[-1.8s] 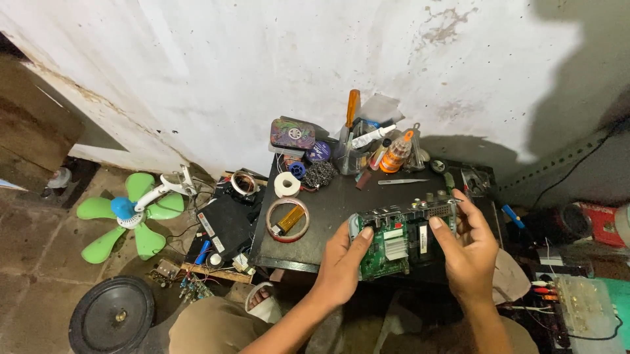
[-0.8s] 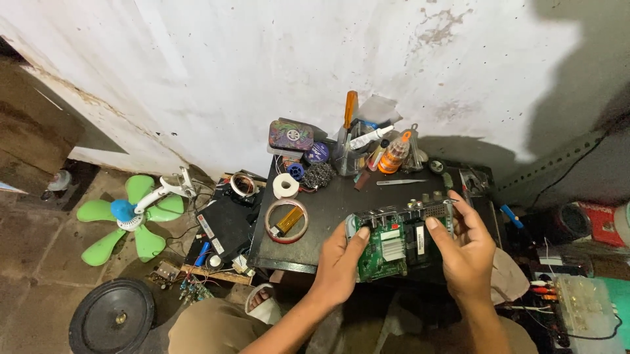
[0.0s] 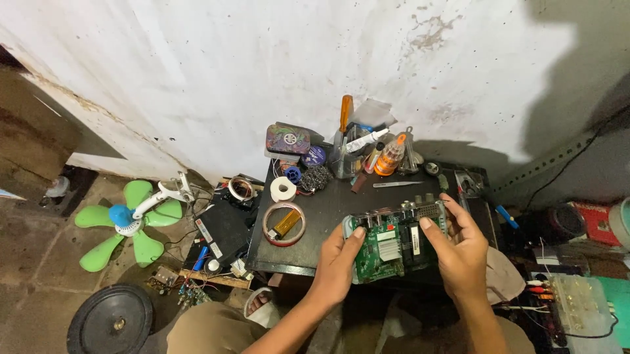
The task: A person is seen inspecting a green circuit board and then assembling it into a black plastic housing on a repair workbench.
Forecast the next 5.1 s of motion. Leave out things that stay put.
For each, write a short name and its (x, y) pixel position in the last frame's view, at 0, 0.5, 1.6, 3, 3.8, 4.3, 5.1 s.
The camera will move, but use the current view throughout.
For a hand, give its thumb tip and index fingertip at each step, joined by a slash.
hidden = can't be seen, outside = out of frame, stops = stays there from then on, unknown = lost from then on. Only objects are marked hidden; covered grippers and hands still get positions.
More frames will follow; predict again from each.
left hand: (359, 230)/(355, 247) (360, 231)/(368, 237) (359, 230)/(357, 246) (360, 232)/(370, 233) (363, 232)/(367, 226) (361, 236)/(365, 235) (360, 237)/(365, 235)

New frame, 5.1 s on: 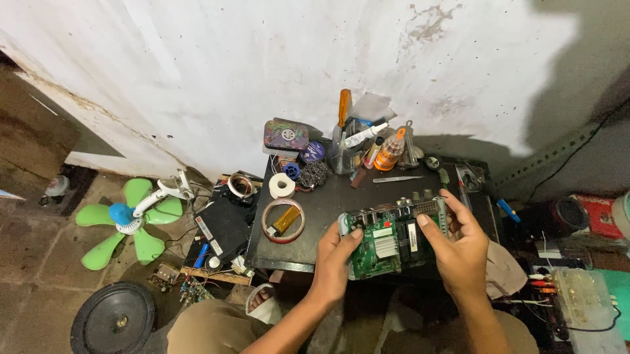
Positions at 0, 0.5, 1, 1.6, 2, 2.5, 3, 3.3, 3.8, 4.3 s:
green circuit board in white tray: (392, 239) (402, 254) (385, 264) (380, 245) (370, 243) stops
left hand: (358, 233)/(363, 231) (350, 219)/(391, 210) (333, 221)/(385, 240) (321, 218)/(373, 223) (311, 213)/(367, 220) stops
right hand: (423, 218)/(441, 192) (414, 219)/(403, 206) (376, 226)/(364, 212) (363, 294)/(367, 231) (353, 278)/(359, 234) (349, 275)/(352, 238) stops

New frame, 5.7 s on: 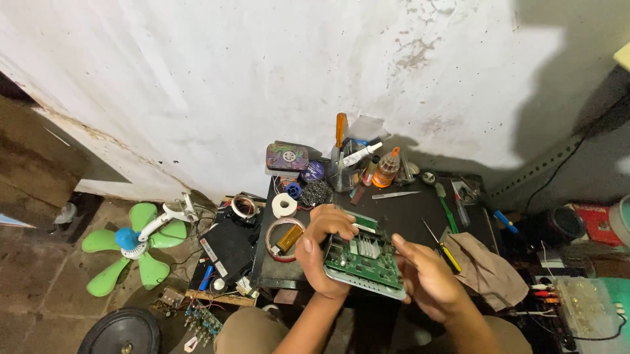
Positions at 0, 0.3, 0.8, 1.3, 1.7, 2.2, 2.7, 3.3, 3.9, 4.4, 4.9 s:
green circuit board in white tray: (364, 256) (378, 253) (416, 223) (415, 230) (392, 228) (390, 227) (389, 226) (388, 226) (388, 227) (401, 234) (404, 236)
left hand: (307, 238)/(353, 239) (330, 255)/(376, 244) (370, 238)/(358, 183) (389, 257)/(372, 213) (389, 252)/(377, 220) (393, 258)/(370, 216) (397, 264)/(372, 222) (395, 265)/(373, 224) (393, 255)/(363, 219) (376, 225)/(383, 229) (363, 216)/(385, 215)
right hand: (393, 236)/(399, 259) (402, 239)/(384, 242) (453, 230)/(443, 229) (446, 228)/(435, 214) (430, 218)/(414, 211) (424, 229)/(415, 207) (425, 229)/(417, 206) (423, 229)/(415, 206) (423, 229)/(416, 206) (443, 242)/(430, 204) (444, 242)/(424, 210)

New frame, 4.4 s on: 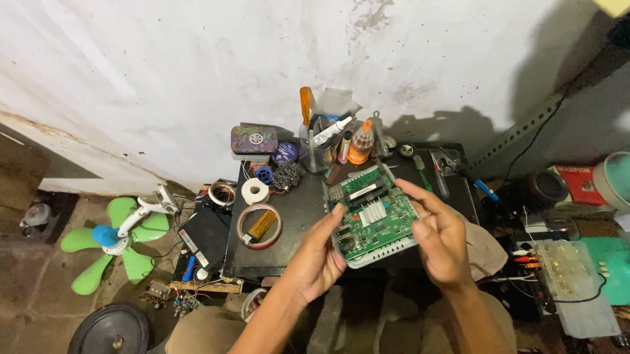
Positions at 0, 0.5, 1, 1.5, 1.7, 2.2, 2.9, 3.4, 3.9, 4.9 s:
green circuit board in white tray: (372, 214) (374, 217) (363, 208) (357, 196) (347, 186) (336, 188) (337, 189) (339, 189) (340, 188) (344, 186)
left hand: (345, 207)/(355, 210) (328, 198)/(357, 195) (360, 230)/(354, 209) (358, 234)/(321, 194) (357, 245)/(329, 195) (361, 241)/(314, 260) (361, 243)/(315, 261) (360, 246)/(313, 256) (355, 246)/(322, 233) (352, 234)/(333, 194)
right hand: (413, 221)/(400, 181) (411, 222)/(396, 187) (395, 216)/(391, 184) (394, 218)/(402, 175) (397, 223)/(394, 189) (371, 237)/(374, 213) (370, 235)/(375, 215) (372, 235)/(375, 216) (372, 234)/(375, 215) (408, 209)/(391, 203)

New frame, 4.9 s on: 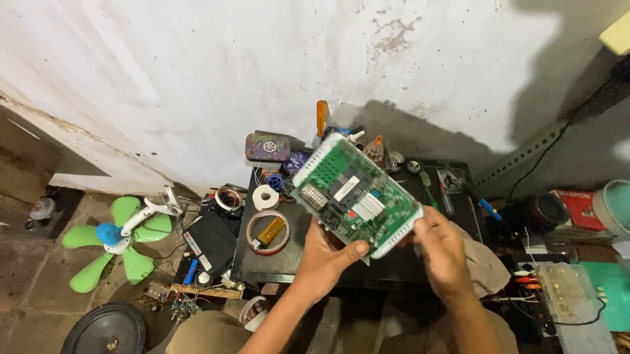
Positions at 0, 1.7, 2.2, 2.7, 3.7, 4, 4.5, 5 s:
green circuit board in white tray: (356, 197) hidden hidden hidden (360, 249) (375, 253) (398, 236) (408, 230)
black plastic housing: (211, 240) (189, 233) (186, 235) (111, 196) outside outside outside (563, 223)
right hand: (417, 222)/(401, 215) (180, 270)/(209, 230) (178, 272)/(215, 228) (155, 186)/(149, 202) outside/(604, 201) outside outside (561, 297)/(518, 237)

